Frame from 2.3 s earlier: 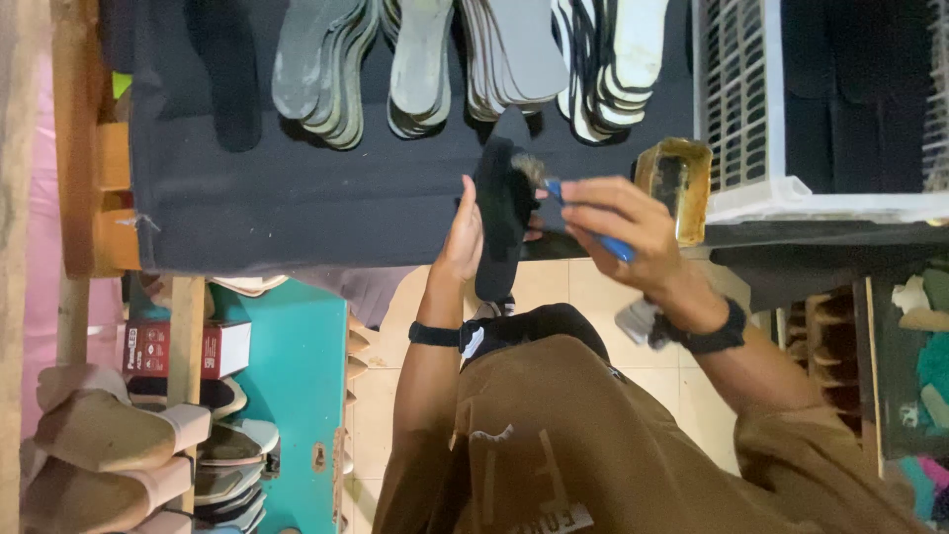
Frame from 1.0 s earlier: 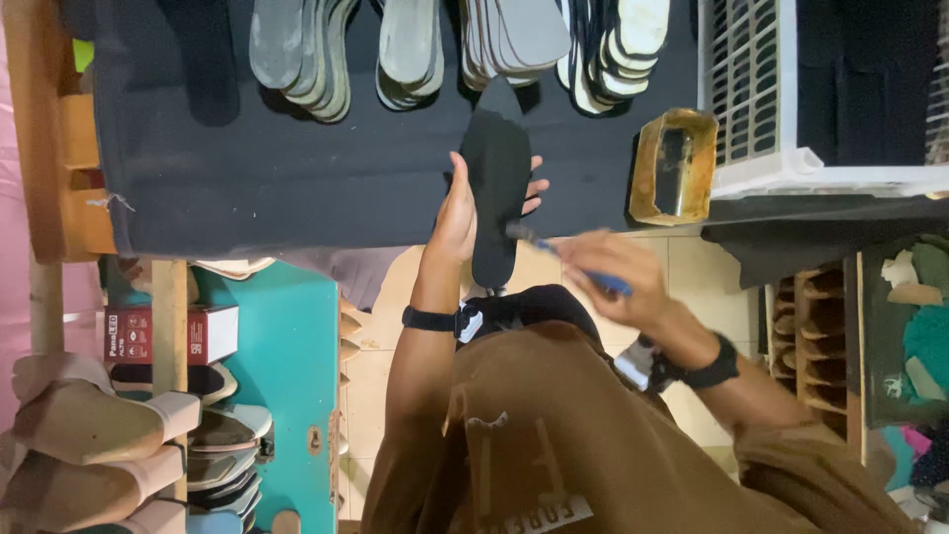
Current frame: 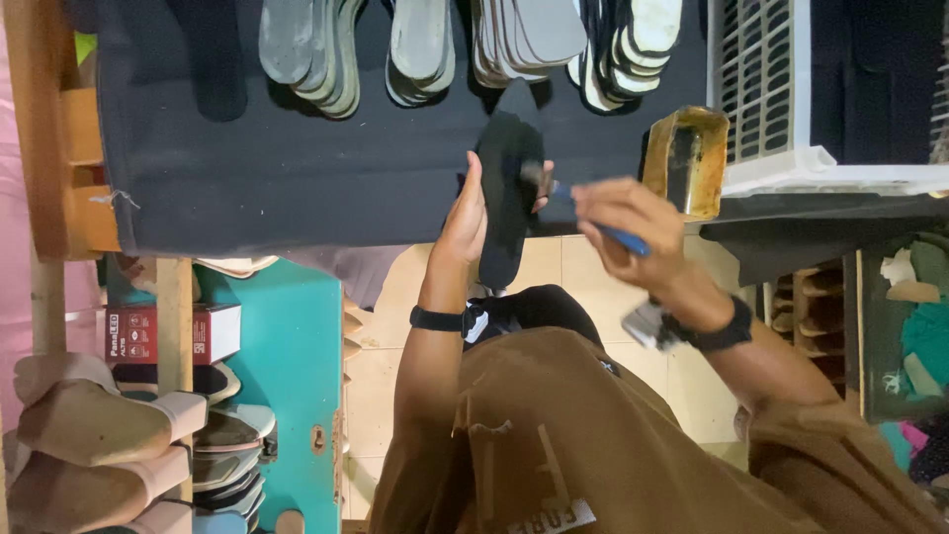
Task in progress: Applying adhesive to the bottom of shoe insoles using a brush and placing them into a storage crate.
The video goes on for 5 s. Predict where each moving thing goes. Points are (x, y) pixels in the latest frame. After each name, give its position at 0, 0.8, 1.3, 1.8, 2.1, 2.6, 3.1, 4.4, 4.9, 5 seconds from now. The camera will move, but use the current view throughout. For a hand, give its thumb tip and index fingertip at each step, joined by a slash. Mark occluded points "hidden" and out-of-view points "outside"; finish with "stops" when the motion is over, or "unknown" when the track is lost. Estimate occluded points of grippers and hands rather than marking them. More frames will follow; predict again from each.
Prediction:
black insole: (509, 185) (507, 189) (504, 184) (502, 180) (503, 184) (500, 177) (498, 176) (496, 180) (480, 177) (473, 176)
blue-handled glue brush: (587, 211) (563, 173) (551, 288) (526, 315) (555, 261) (548, 286) (550, 311) (605, 298) (579, 275) (569, 296)
left hand: (468, 152)/(533, 152) (471, 156)/(518, 154) (464, 153)/(525, 151) (459, 154)/(521, 149) (459, 154)/(523, 150) (457, 153)/(520, 147) (454, 152)/(519, 144) (445, 148)/(512, 136) (427, 160)/(492, 136) (422, 164)/(484, 135)
right hand: (573, 230)/(577, 219) (558, 193)/(556, 182) (553, 309)/(546, 299) (538, 335)/(521, 320) (546, 282)/(545, 275) (552, 309)/(544, 300) (551, 327)/(545, 318) (598, 298)/(599, 296) (576, 283)/(580, 275) (563, 302)/(565, 294)

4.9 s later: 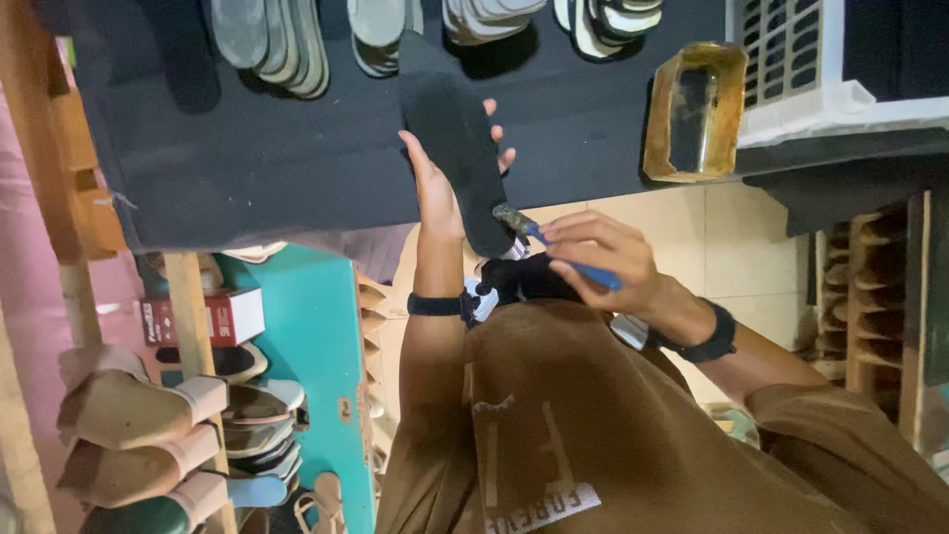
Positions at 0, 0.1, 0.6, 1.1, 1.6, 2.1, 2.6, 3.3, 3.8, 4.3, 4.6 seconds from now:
black insole: (458, 147) (449, 147) (446, 151) (453, 155) (475, 163) (488, 178) (495, 184) (496, 181) (499, 182) (523, 161) (561, 184)
blue-handled glue brush: (558, 248) (553, 269) (568, 275) (541, 240) (546, 231) (539, 190) (530, 192) (653, 115) (645, 125) (700, 112) (700, 112)
left hand: (400, 133)/(468, 100) (395, 137)/(459, 100) (400, 138)/(467, 103) (409, 134)/(481, 106) (443, 128)/(508, 112) (458, 128)/(520, 125) (449, 136)/(512, 133) (419, 143)/(487, 131) (423, 149)/(488, 133) (453, 119)/(523, 113) (486, 149)/(554, 142)
right hand: (556, 256)/(557, 248) (545, 277)/(544, 268) (552, 287)/(551, 282) (533, 253)/(526, 248) (530, 243)/(526, 232) (533, 214)/(522, 206) (547, 222)/(542, 205) (683, 156)/(696, 118) (626, 211)/(663, 137) (735, 229)/(760, 193) (833, 229)/(838, 214)

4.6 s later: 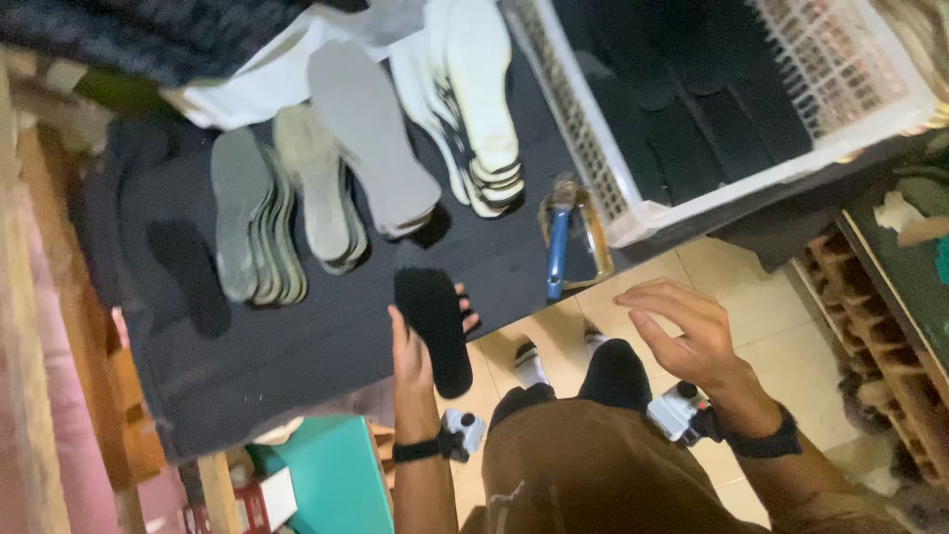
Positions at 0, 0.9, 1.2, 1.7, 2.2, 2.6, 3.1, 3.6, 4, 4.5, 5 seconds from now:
black insole: (434, 322) (822, 206) outside (763, 36) (665, 32) (670, 81) stops
black insole: (187, 271) (187, 271) (187, 271) (187, 271) (187, 271) (187, 271) (187, 271) (187, 271) (187, 271) (172, 228) (137, 257)
left hand: (388, 306)/(444, 282) (761, 183)/(787, 177) (747, 134)/(776, 127) (458, 311)/(506, 267) (408, 351)/(441, 316) (412, 373)/(440, 340) (394, 366)/(408, 345) (267, 423)/(279, 402) (240, 492)/(254, 467) (237, 507)/(256, 477) (215, 483)/(236, 457)
right hand: (636, 305)/(630, 295) (877, 127)/(828, 96) outside/(924, 14) unknown

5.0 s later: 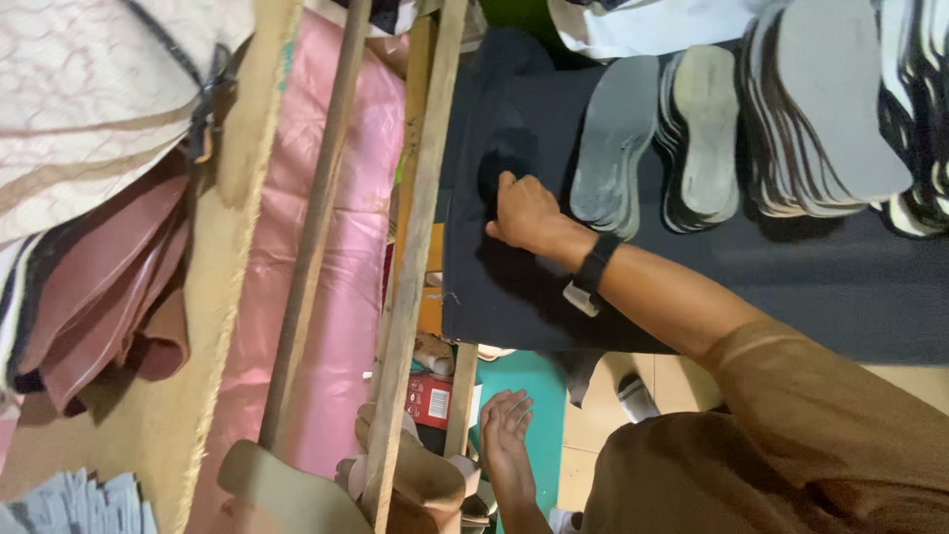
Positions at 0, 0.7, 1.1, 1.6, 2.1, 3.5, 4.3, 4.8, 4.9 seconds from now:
black insole: (509, 171) (644, 336) (879, 354) outside (941, 359) (930, 338) (931, 356) (928, 351) (929, 345)
left hand: (493, 408)/(506, 392) (643, 340)/(659, 301) (851, 321)/(888, 322) (911, 329)/outside (907, 333)/outside (884, 314)/(946, 320) (905, 323)/outside (883, 309)/outside (889, 306)/outside
right hand: (495, 227)/(518, 181) (720, 417)/(708, 372) outside outside outside outside outside outside outside

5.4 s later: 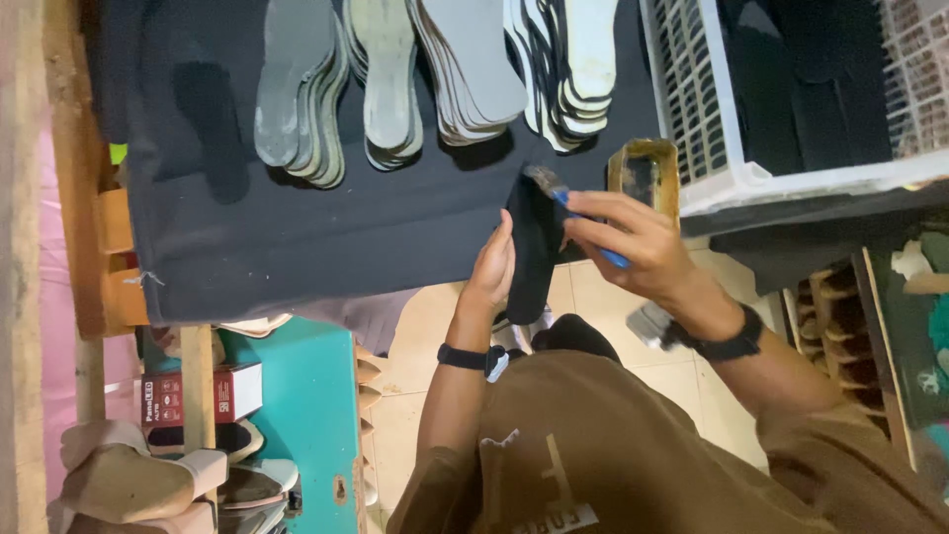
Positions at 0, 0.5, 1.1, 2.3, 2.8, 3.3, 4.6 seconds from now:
blue-handled glue brush: (577, 217) (578, 312) (571, 249) (583, 301) (587, 284) (597, 259) (566, 336)
left hand: (503, 209)/(547, 208) (496, 208)/(539, 197) (495, 210)/(533, 199) (495, 207)/(534, 195) (497, 208)/(530, 194) (495, 206)/(536, 191) (498, 205)/(537, 189)
right hand: (577, 243)/(572, 231) (585, 329)/(572, 314) (572, 262)/(568, 253) (584, 314)/(577, 302) (589, 297)/(583, 288) (591, 280)/(588, 273) (574, 350)/(561, 337)

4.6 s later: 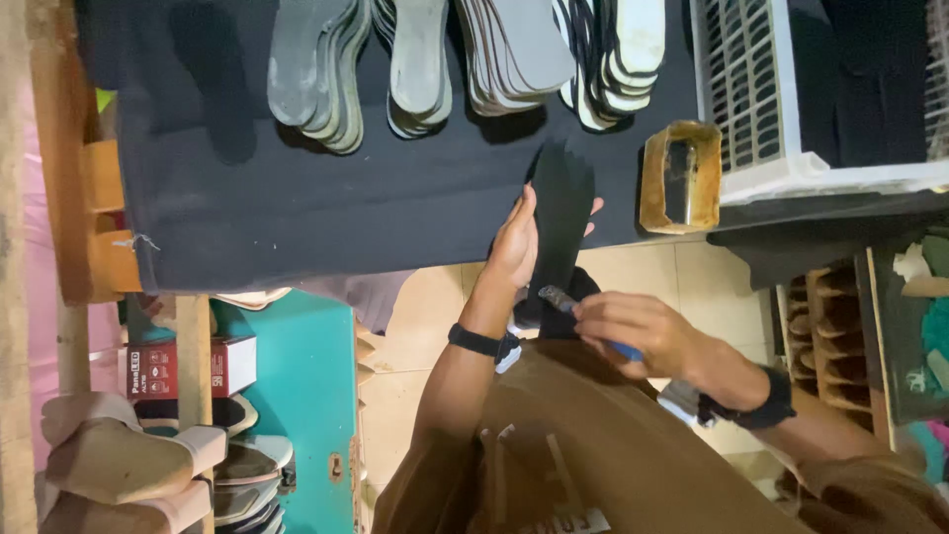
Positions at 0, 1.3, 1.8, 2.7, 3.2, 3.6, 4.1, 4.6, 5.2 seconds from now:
blue-handled glue brush: (590, 323) (590, 328) (606, 294) (617, 307) (605, 311) (598, 286) (604, 310) (610, 236) (614, 281)
right hand: (596, 339)/(586, 324) (596, 344)/(585, 328) (612, 316)/(604, 296) (611, 315)/(610, 308) (599, 321)/(598, 314) (592, 299)/(589, 290) (599, 321)/(595, 312) (598, 245)/(602, 234) (615, 305)/(605, 290)

